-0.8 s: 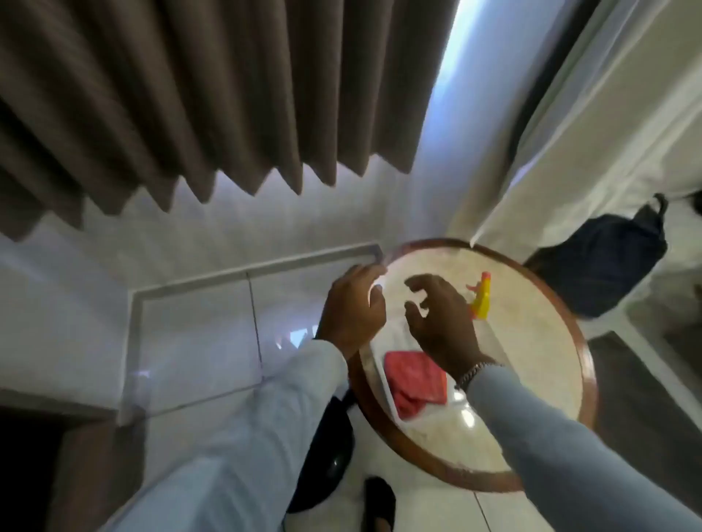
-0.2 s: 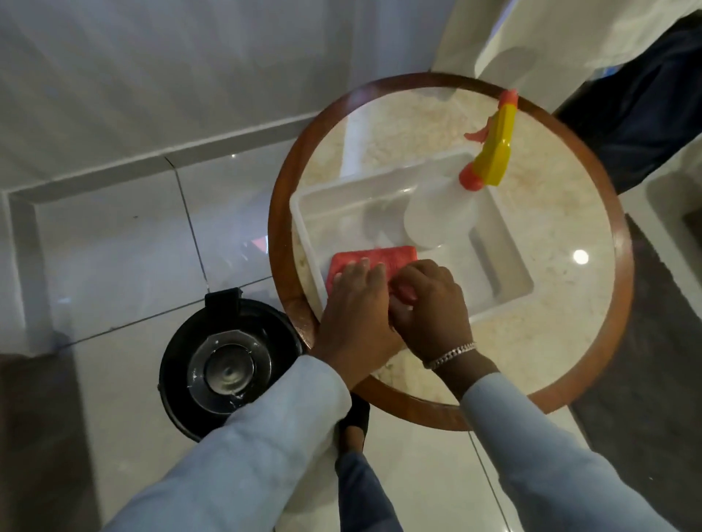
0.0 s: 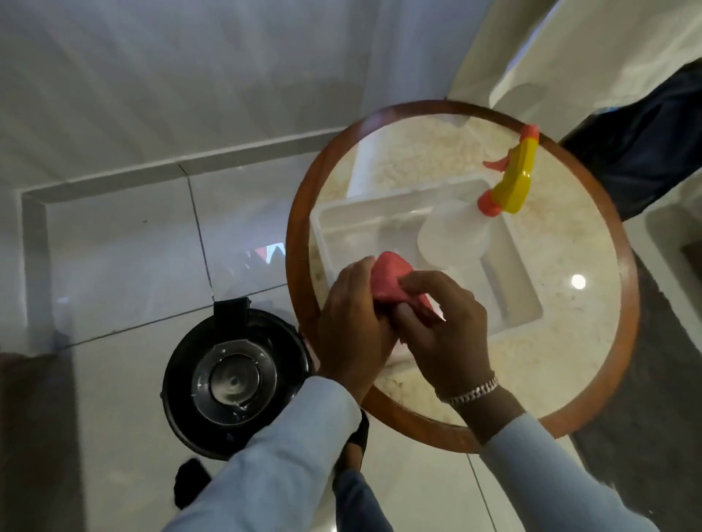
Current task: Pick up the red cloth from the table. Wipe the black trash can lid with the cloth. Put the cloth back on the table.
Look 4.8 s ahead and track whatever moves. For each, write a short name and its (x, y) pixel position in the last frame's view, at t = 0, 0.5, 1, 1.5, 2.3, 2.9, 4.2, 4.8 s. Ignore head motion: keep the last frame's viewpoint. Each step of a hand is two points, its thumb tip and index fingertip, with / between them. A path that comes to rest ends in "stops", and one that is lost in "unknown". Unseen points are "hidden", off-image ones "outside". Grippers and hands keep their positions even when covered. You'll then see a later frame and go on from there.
red cloth: (395, 284) (236, 363) (216, 356) (210, 368) (223, 377) (244, 387) (241, 401) (286, 408)
left hand: (402, 288)/(375, 257) (231, 345)/(239, 306) (188, 405)/(152, 355) (198, 434)/(184, 348) (197, 428)/(192, 344) (199, 430)/(195, 344) (200, 430)/(199, 347) (216, 414)/(195, 354)
right hand: (398, 297)/(399, 289) (221, 355)/(226, 320) (207, 373)/(208, 334) (190, 394)/(191, 354) (197, 400)/(199, 367) (222, 427)/(211, 388) (225, 445)/(196, 406) (271, 438)/(265, 416)

